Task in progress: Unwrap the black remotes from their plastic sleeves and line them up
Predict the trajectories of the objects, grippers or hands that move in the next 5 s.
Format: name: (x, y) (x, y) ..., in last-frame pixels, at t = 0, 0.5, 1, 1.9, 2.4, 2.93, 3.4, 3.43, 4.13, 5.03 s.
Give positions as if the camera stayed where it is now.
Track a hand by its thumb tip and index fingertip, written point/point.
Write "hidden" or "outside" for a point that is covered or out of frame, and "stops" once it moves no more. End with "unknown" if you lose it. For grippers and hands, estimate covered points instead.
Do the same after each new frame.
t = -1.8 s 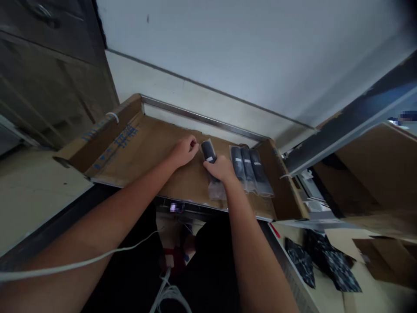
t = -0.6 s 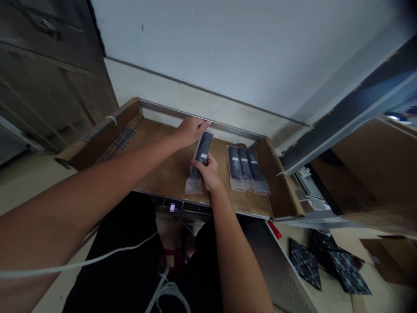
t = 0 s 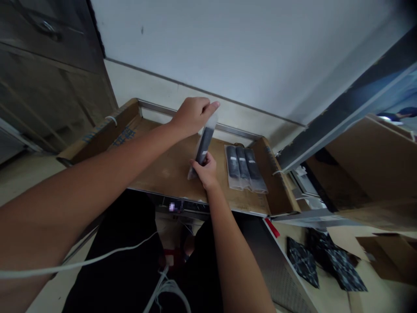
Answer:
black remote control: (204, 150) (203, 152) (201, 153) (201, 155) (204, 153) (202, 158) (202, 158) (202, 158) (202, 158) (174, 147)
translucent plastic sleeve: (206, 143) (202, 146) (200, 140) (203, 114) (153, 117) (161, 159) (149, 159) (148, 159) (134, 144) (132, 141)
left hand: (218, 104)/(205, 116) (215, 121)/(205, 120) (220, 114)/(209, 114) (235, 73)/(213, 71) (182, 55)/(155, 54) (196, 112)/(177, 114) unknown
right hand: (191, 160)/(198, 157) (193, 161)/(199, 159) (194, 160)/(200, 157) (193, 160)/(199, 156) (199, 157)/(205, 154) (166, 151)/(159, 154) (144, 186)/(143, 190) (142, 185)/(141, 189) (131, 193)/(129, 192) (171, 156)/(175, 144)

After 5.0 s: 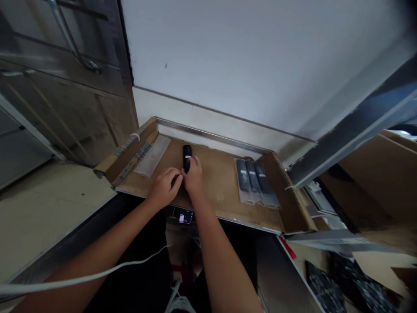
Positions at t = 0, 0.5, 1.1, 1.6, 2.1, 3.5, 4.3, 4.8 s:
black remote control: (188, 160) (173, 156) (166, 155) stops
black remote control: (243, 176) (243, 176) (243, 176) (243, 176) (242, 169) (220, 171) (232, 168) (236, 170)
translucent plastic sleeve: (244, 181) (244, 181) (244, 181) (244, 181) (242, 172) (221, 173) (235, 162) (241, 145)
left hand: (181, 178)/(183, 179) (174, 175)/(174, 181) (176, 176)/(176, 183) (178, 176)/(177, 182) (183, 179)/(181, 174) (209, 149)/(205, 160) (253, 136)/(239, 147) (254, 93)/(236, 115)
right hand: (185, 169)/(188, 158) (174, 158)/(177, 149) (172, 160)/(167, 151) (176, 156)/(174, 149) (239, 177)/(243, 172) (218, 177)/(226, 175) (225, 176)/(232, 168) (232, 177)/(236, 166)

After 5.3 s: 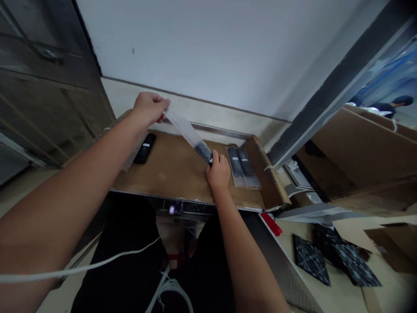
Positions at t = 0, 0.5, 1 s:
translucent plastic sleeve: (186, 130) (181, 139) (176, 136)
left hand: (176, 98)/(168, 109) (171, 106)/(161, 114) (160, 102)/(149, 114)

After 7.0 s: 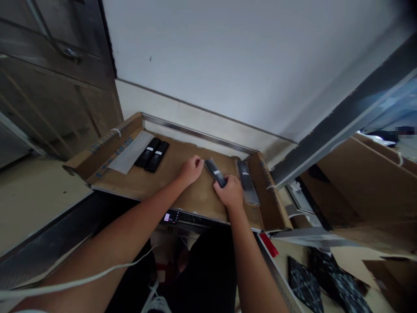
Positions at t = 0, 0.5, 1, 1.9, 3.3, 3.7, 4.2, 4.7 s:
black remote control: (217, 174) (211, 175) (206, 167) (209, 170) (208, 170) (208, 170) (213, 167) (219, 169)
translucent plastic sleeve: (218, 176) (211, 176) (207, 169) (210, 172) (210, 172) (209, 172) (211, 165) (219, 151)
left hand: (201, 160)/(201, 163) (200, 152)/(200, 161) (198, 146)/(194, 155) (201, 153)/(196, 156) (198, 150)/(194, 158) (196, 148)/(191, 158) (214, 145)/(205, 151) (230, 120)/(217, 125)
right hand: (218, 182)/(225, 178) (212, 185)/(216, 177) (207, 177)/(212, 174) (214, 176)/(214, 173) (214, 176)/(214, 170) (213, 176)/(214, 171) (210, 174)/(217, 167) (216, 176)/(221, 167)

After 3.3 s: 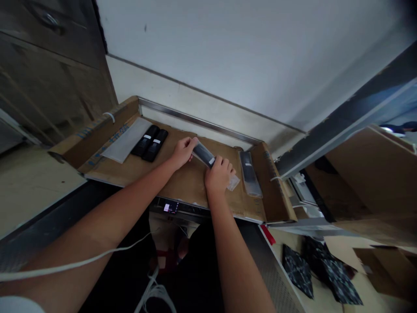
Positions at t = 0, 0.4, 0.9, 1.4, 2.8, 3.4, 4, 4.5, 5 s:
black remote control: (209, 160) (209, 160) (214, 158) (221, 160) (210, 159) (199, 164) stops
translucent plastic sleeve: (211, 162) (211, 162) (213, 154) (222, 138) (193, 138) (169, 108) (181, 162) (160, 158) (163, 151)
left hand: (199, 138)/(194, 148) (196, 137)/(192, 148) (217, 132)/(207, 139) (237, 101)/(222, 108) (185, 102)/(173, 114) (181, 28)/(158, 49) (201, 100)/(178, 109) (163, 103)/(147, 110) (160, 93)/(150, 102)
right hand: (215, 166)/(216, 160) (215, 166)/(216, 161) (211, 164)/(219, 157) (218, 167)/(223, 157) (214, 166)/(217, 157) (200, 168)/(208, 160) (195, 173)/(189, 164) (180, 184)/(166, 201) (179, 186)/(179, 191)

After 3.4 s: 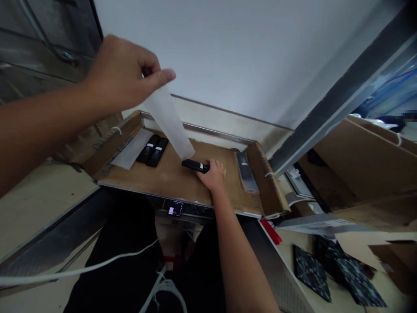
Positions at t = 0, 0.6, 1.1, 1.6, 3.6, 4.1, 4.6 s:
translucent plastic sleeve: (167, 120) (179, 162) (163, 161) (166, 156) (130, 141) (130, 146) (130, 146)
left hand: (172, 66)/(156, 78) (191, 112)/(174, 120) (163, 116)/(149, 122) (160, 108)/(151, 115) unknown
right hand: (199, 170)/(206, 162) (191, 170)/(187, 164) (180, 182)/(169, 198) (180, 184)/(180, 189) (121, 148)/(115, 147) (151, 222)/(140, 235) (185, 237)/(178, 253)

